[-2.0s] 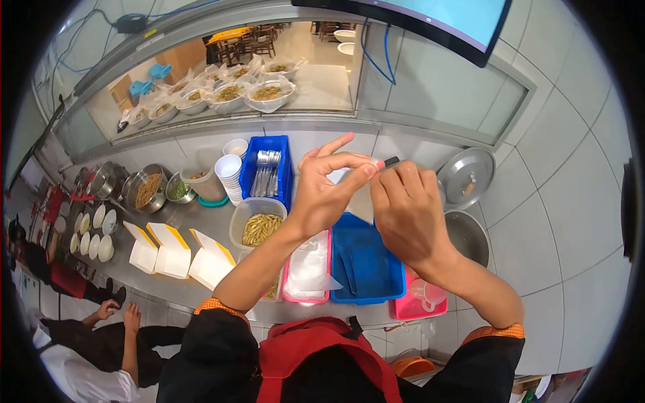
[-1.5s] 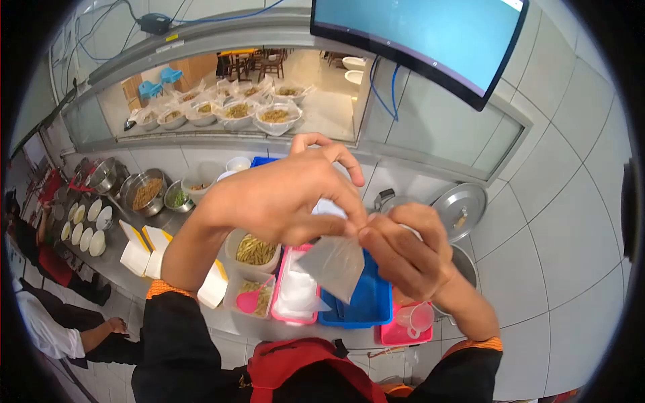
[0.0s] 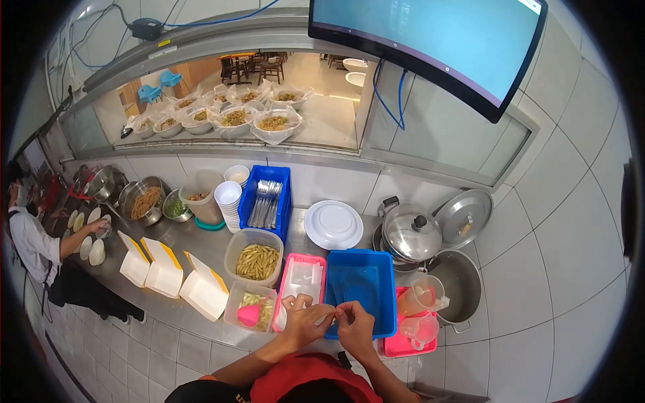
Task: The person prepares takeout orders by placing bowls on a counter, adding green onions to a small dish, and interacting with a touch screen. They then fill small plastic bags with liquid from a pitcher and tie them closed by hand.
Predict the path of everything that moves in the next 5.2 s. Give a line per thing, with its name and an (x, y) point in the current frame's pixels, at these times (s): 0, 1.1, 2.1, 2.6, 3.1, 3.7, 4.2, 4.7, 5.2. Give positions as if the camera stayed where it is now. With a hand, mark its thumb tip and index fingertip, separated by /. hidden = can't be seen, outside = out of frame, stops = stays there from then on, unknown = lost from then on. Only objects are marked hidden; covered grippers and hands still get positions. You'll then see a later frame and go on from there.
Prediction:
small clear plastic bag of broth: (328, 324) (336, 320) (353, 318) (341, 320) (361, 321) (372, 271) stops
small clear plastic bag: hidden hidden hidden hidden hidden hidden (296, 284) (334, 261) (314, 261)
left hand: (332, 317)/(332, 314) (333, 311)/(334, 308) (340, 315)/(340, 311) (345, 312)/(344, 310) (362, 316)/(357, 316) (316, 330)/(321, 315) (297, 297)/(297, 281) (295, 302)/(304, 288) (306, 242)/(306, 240)
right hand: (339, 309)/(340, 308) (336, 309)/(335, 302) (354, 302)/(357, 313) (354, 312)/(355, 318) (369, 305)/(367, 304) (316, 282)/(314, 273) (310, 272)/(311, 267) (354, 250)/(353, 245) (331, 263)/(332, 258)

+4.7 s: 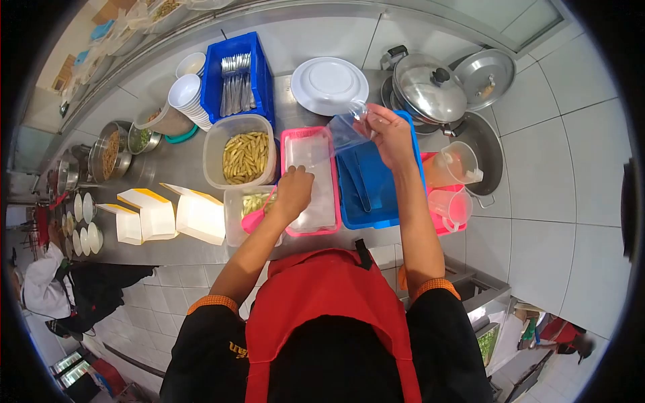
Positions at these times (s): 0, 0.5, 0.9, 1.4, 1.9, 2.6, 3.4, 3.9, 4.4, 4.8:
small clear plastic bag: (343, 132) (317, 139) (235, 77) (326, 138) (328, 128) (339, 144) (384, 191) (399, 196) (405, 171) (415, 180)
left hand: (304, 191)/(310, 171) (300, 116)/(299, 112) (234, 57)/(238, 56) (304, 146)/(291, 138) (281, 128)/(275, 127) (350, 168)/(347, 172) (379, 188)/(374, 196) (392, 200)/(399, 198) (397, 172)/(405, 167) (406, 178)/(415, 172)
right hand: (367, 114)/(364, 107) (342, 137)/(342, 130) (299, 201)/(298, 176) (340, 143)/(338, 127) (379, 135)/(374, 143) (347, 182)/(358, 186) (398, 194)/(395, 179) (404, 202)/(403, 193) (466, 222)/(468, 223) (465, 228)/(462, 228)

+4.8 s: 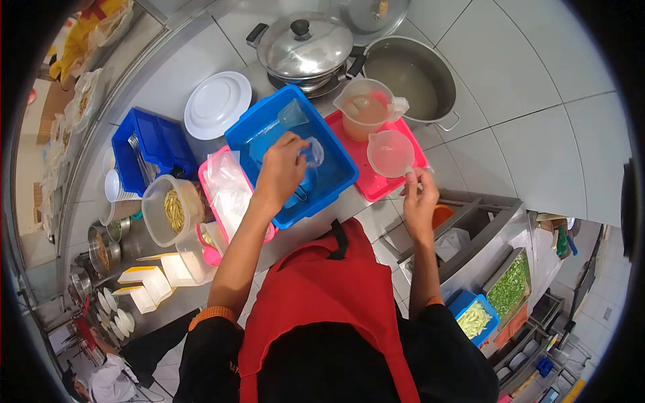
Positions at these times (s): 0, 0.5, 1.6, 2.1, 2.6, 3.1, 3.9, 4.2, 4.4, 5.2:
small clear plastic bag: (311, 153) (326, 167) (307, 170) (306, 166) (297, 162) (295, 170) (292, 174) (293, 176) (293, 180) (267, 191)
small clear measuring cup: (390, 154) (349, 163) (334, 181) (351, 158) (416, 85) (407, 102) (401, 75) (403, 84) (403, 86) (415, 69)
left hand: (300, 156)/(307, 145) (320, 168)/(329, 152) (307, 176)/(314, 158) (289, 169)/(299, 150) (283, 171)/(287, 153) (283, 181)/(285, 173) (279, 185)/(280, 177) (280, 184)/(282, 176) (282, 184)/(283, 175) (260, 196)/(263, 183)
right hand: (408, 172)/(407, 173) (374, 170)/(380, 161) (323, 169)/(330, 161) (364, 148)/(370, 141) (423, 90)/(423, 90) (393, 105)/(393, 103) (431, 74)/(424, 76) (429, 66)/(427, 69) (424, 65)/(420, 67) (391, 88)/(390, 85)

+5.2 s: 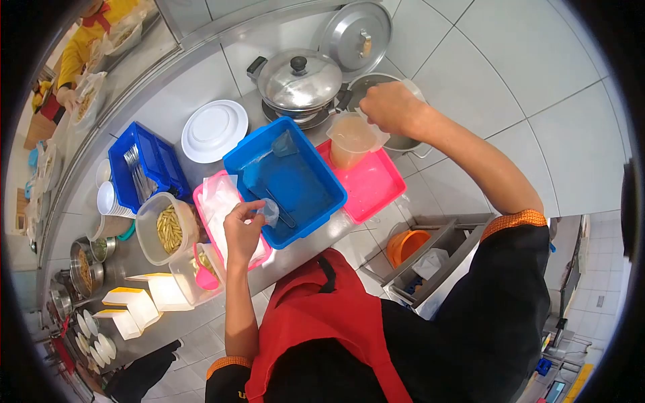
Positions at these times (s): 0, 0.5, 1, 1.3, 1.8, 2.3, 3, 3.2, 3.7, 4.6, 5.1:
small clear plastic bag: (267, 212) (269, 204) (287, 192) (287, 197) (298, 203) (302, 157) (316, 149) (319, 149) (320, 152) stops
small clear measuring cup: (397, 103) (401, 161) (388, 181) stops
left hand: (260, 216)/(263, 204) (263, 204)/(267, 191) (280, 193)/(285, 181) (276, 195)/(284, 183) (286, 196)/(295, 186) (295, 167)/(300, 150) (317, 157)/(314, 138) (320, 158)/(319, 138) (322, 160)/(322, 140) (319, 161)/(318, 142) (317, 162)/(315, 142)
right hand: (380, 118)/(379, 116) (416, 175)/(413, 179) (385, 202)/(391, 190) (290, 185)/(291, 173) (307, 193)/(302, 189) (383, 131)/(378, 133) (380, 131)/(383, 137) (379, 129)/(384, 137) (377, 129)/(385, 135) (372, 126)/(377, 134) (369, 126)/(374, 134)

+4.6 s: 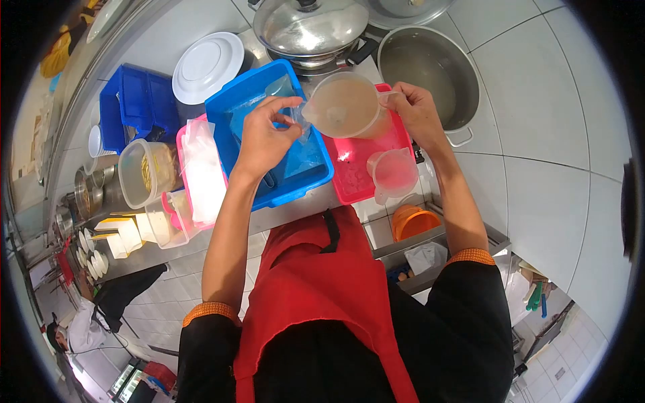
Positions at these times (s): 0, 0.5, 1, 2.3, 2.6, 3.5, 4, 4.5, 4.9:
small clear plastic bag: (300, 121) (298, 122) (296, 121) (265, 136) (261, 135) (249, 119) (164, 84) (76, 121) (51, 125)
large clear plastic pitcher: (346, 106) (343, 105) (340, 105) (335, 119) stops
left hand: (298, 129)/(303, 103) (295, 129)/(298, 103) (292, 127)/(294, 102) (258, 149)/(263, 125) (252, 142)/(253, 124) (238, 97)/(236, 98) (117, 44)/(126, 34) unknown
right hand: (383, 98)/(390, 110) (379, 96)/(385, 108) (379, 98)/(385, 110) (275, 132)/(274, 119) (267, 131)/(272, 129) (260, 91)/(261, 94) (131, 57)/(141, 45) unknown

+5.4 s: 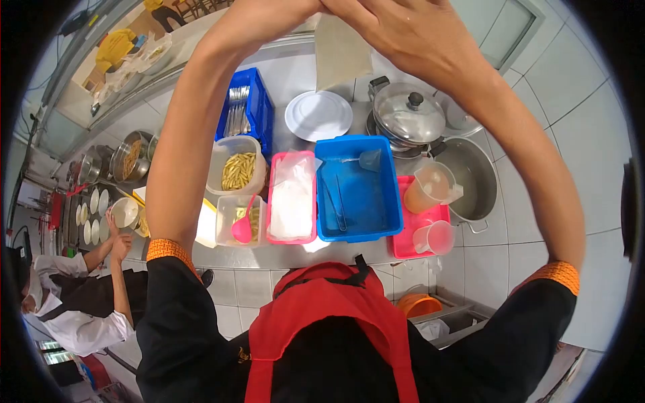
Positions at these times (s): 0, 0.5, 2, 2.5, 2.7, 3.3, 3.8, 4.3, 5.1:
small clear plastic bag: (342, 52) (339, 49) (340, 174) (356, 184) (361, 190) (370, 198) (368, 196) (366, 196) (362, 196)
left hand: (346, 1)/(347, 5) (357, 1)/(355, 12) (353, 167)/(351, 151) (372, 190)/(370, 180) (369, 191)/(364, 186) (367, 200)/(366, 196) stops
right hand: (348, 12)/outside (391, 4)/outside (374, 155)/(356, 148) (369, 178)/(373, 177) (369, 186)/(372, 187) (371, 196)/(374, 188) (370, 193)/(378, 184) (371, 192)/(373, 188) (369, 190)/(369, 193)

